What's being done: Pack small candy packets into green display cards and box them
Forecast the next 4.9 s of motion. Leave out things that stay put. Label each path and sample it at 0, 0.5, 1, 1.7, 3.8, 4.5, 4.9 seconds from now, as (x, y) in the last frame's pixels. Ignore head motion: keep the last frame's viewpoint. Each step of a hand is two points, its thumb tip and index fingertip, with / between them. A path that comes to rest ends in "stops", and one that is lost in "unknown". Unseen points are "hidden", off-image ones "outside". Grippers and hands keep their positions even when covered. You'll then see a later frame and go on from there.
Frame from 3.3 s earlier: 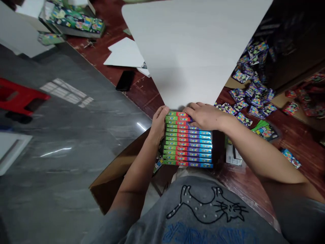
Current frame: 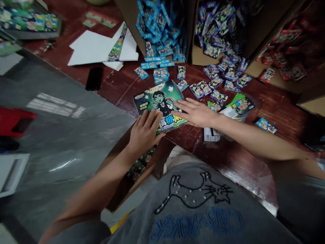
green printed display box filled with candy cards: (160, 107) (164, 107) (166, 104) (167, 106) (175, 106) (170, 105) (168, 106)
left hand: (168, 135)/(163, 114) (174, 132)/(165, 113) (175, 129)/(167, 114) (176, 131)/(170, 117) (187, 135)/(179, 116) (187, 127)/(180, 118) (160, 115)/(152, 108)
right hand: (185, 122)/(172, 113) (191, 113)/(178, 115) (192, 113)/(178, 114) (195, 117)/(181, 117) (283, 141)/(284, 142) (182, 129)/(190, 126) (182, 127)/(192, 125)

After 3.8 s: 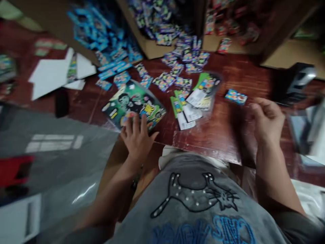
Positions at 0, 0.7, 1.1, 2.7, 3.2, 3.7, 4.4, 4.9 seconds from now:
green printed display box filled with candy cards: (134, 106) (129, 107) (129, 109) hidden (141, 161) (141, 161) (141, 161) hidden
folding display box with white inside: (58, 73) (58, 73) (58, 73) (58, 73) (47, 73) (82, 93) (143, 127) (147, 132)
left hand: (158, 131)/(144, 115) (151, 123)/(145, 116) (121, 121)/(116, 116) unknown
right hand: (246, 105)/(248, 105) (153, 127)/(160, 121) (153, 125)/(163, 120) (132, 147)/(126, 135) (134, 146)/(128, 138) (112, 126)/(110, 113) (118, 138)/(120, 140) (128, 103)/(114, 94)

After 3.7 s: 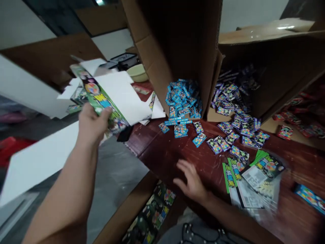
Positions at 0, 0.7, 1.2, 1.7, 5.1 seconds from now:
folding display box with white inside: (152, 130) (191, 182) (187, 184) (191, 199) (152, 149)
right hand: (175, 180)/(175, 164) (191, 212)/(186, 210) (220, 185)/(208, 168) (209, 203)/(202, 188) (253, 204)/(256, 201)

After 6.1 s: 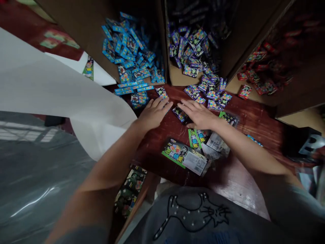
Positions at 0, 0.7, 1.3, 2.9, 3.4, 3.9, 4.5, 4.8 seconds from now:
blue candy packet: (179, 123) (200, 142) (218, 161) (189, 163) stops
purple candy packet: (180, 114) (226, 142) (247, 166) (233, 167) (233, 167) (233, 167) (233, 167) hidden
red candy packet: hidden hidden hidden hidden hidden hidden (263, 176) (257, 174)
green candy packet: hidden hidden hidden hidden hidden outside (304, 167) (282, 184)
red candy packet: (245, 91) (245, 91) (245, 91) (245, 91) (254, 107) (249, 126) stops
red candy packet: hidden hidden hidden hidden (233, 106) (227, 116) (236, 116) (236, 116)
left hand: (159, 116)/(171, 105) (203, 152)/(208, 130) (237, 162)/(235, 143) (267, 89)/(269, 64) (259, 103)/(253, 96) (247, 114)/(246, 104) (274, 167)/(279, 149) (250, 184)/(273, 162)
right hand: (188, 126)/(179, 105) (227, 156)/(228, 134) (244, 177)/(251, 152) (318, 102)/outside (297, 98)/(300, 98) outside (271, 174)/(276, 151) (272, 188)/(288, 168)

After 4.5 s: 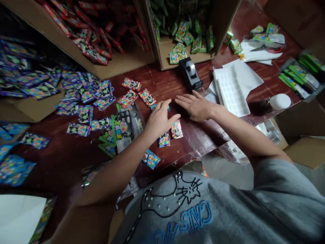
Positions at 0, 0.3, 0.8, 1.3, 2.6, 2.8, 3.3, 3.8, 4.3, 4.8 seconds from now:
green display card with clear sleeve: (95, 176) (95, 176) (95, 176) (95, 176) (95, 176) (95, 176) (120, 172) (137, 166) (146, 161) (152, 157)
blue candy packet: (151, 159) (151, 159) (151, 159) (151, 159) (161, 138) (160, 138) (160, 138) (158, 146) (160, 152) hidden
purple candy packet: (164, 139) hidden hidden hidden (170, 135) (170, 136) (169, 136) (168, 142) (167, 148) (168, 145)
red candy packet: (176, 129) (176, 130) (178, 119) (184, 134) (181, 133) (181, 133) (179, 136) (178, 140) (178, 145) (177, 142)
green candy packet: (184, 100) (187, 124) (194, 134) (193, 135) (193, 133) (194, 132) (189, 132) (183, 132) (182, 130) (181, 127)
left hand: (176, 116)/(170, 99) (178, 141)/(176, 112) (186, 122)/(175, 118) (176, 125)/(179, 125) (164, 146)/(164, 121) (154, 158)/(150, 129) (127, 177)/(124, 157) (151, 171)/(137, 153) (158, 168)/(149, 147) (161, 164)/(153, 144)
right hand: (187, 119)/(175, 100) (183, 134)/(183, 108) (188, 143)/(190, 122) (193, 145)/(190, 123) (191, 144)/(192, 130) (193, 148)/(194, 125) (175, 153)/(167, 125) (165, 154)/(155, 141) (175, 162)/(157, 137) (173, 155)/(158, 136)

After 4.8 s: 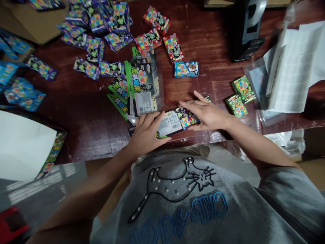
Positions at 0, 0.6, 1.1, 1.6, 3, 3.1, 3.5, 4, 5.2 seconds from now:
green display card with clear sleeve: (162, 125) (165, 124) (168, 125) (168, 123) (172, 124) (171, 123) (173, 125) (169, 125) (167, 129)
green candy packet: (206, 101) (201, 116) (200, 118) (192, 117) (175, 75) (178, 84) (180, 94) (174, 85) (167, 95)
left hand: (169, 136)/(166, 112) (172, 135)/(169, 110) (175, 133)/(169, 110) (175, 132)/(169, 110) (175, 113)/(163, 89) (174, 114)/(163, 90) (174, 118)/(165, 94) (171, 117)/(160, 95) (168, 121)/(156, 91)
right hand: (186, 131)/(175, 103) (194, 129)/(183, 107) (192, 133)/(182, 108) (199, 129)/(192, 98) (182, 80)/(174, 56) (182, 87)/(171, 73) (175, 91)/(168, 85) (169, 84)/(170, 75) (166, 93)/(162, 91)

